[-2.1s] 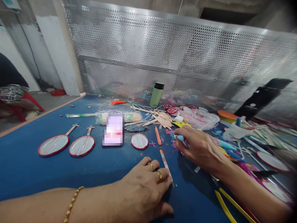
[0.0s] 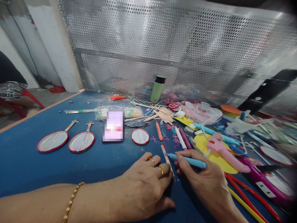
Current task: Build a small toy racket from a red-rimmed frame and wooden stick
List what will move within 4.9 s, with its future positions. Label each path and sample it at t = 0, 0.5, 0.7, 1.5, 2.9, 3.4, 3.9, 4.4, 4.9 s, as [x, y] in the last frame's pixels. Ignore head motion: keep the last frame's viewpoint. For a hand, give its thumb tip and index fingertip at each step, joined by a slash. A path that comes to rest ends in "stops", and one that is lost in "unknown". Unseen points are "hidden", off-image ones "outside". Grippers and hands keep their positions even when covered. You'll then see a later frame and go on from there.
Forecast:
light blue marker: [187, 161] [187, 161] [188, 161] [187, 161] [186, 161] [187, 162] [188, 163] [169, 136] [169, 136]
right hand: [176, 154]/[174, 158] [177, 156]/[175, 160] [178, 156]/[176, 160] [177, 156]/[175, 158] [177, 156]/[175, 158] [177, 156]/[174, 159] [179, 158]/[177, 163] [187, 156]/[181, 142] [170, 137]/[168, 138]

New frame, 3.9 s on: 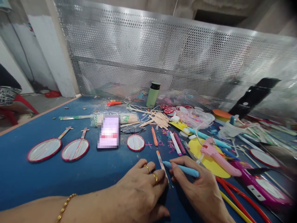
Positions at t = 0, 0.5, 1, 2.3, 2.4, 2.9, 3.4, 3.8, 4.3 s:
light blue marker: [182, 168] [164, 141] stops
orange marker: [155, 136] [155, 136] [155, 136] [181, 131] [187, 141] [178, 159] [173, 158] stops
left hand: [172, 219]/[169, 181] [171, 218]/[167, 181] [170, 219]/[167, 182] stops
right hand: [172, 163]/[171, 168] [180, 161]/[174, 147] [164, 142]/[163, 143] [173, 131]/[171, 133] [183, 133]/[176, 142] [172, 152]/[168, 153] [168, 153]/[164, 152] stops

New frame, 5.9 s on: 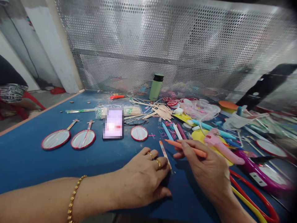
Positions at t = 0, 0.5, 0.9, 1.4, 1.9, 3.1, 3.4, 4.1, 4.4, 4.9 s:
orange marker: [186, 148] [189, 149] [181, 149] [179, 147] [178, 147] [176, 146] [176, 146] [177, 148] [177, 148] [185, 149]
right hand: [181, 142]/[175, 143] [184, 145]/[178, 143] [176, 145]/[173, 145] [173, 144]/[171, 143] [173, 144]/[170, 144] [173, 144]/[168, 142] [170, 144]/[166, 142] [172, 145]/[167, 144] [174, 145]/[169, 145] [178, 146]/[173, 142]

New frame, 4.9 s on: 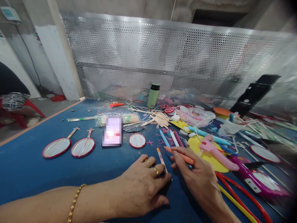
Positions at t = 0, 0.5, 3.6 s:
orange marker: [180, 155] [171, 133] [163, 140]
right hand: [173, 152]/[168, 149] [176, 147]/[167, 138] unknown

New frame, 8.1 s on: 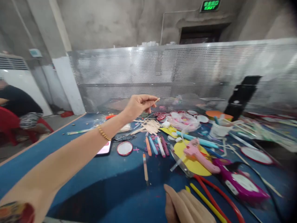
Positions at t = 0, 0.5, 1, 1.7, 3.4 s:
pair of thin wooden sticks: [155, 102] [191, 212] [171, 197] [170, 199] [170, 207]
left hand: [155, 103]/[159, 101] [173, 222]/[190, 169] [157, 207]/[153, 219] [164, 207]/[160, 222] [160, 212]/[171, 217]

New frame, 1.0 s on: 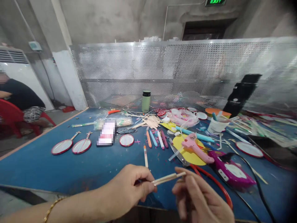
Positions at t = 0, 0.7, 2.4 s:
pair of thin wooden sticks: [168, 178] [167, 181] [167, 186]
left hand: [155, 186]/[152, 195] [162, 186]/[158, 199] [158, 190]/[168, 194]
right hand: [187, 178]/[176, 172] [180, 175]/[175, 171] unknown

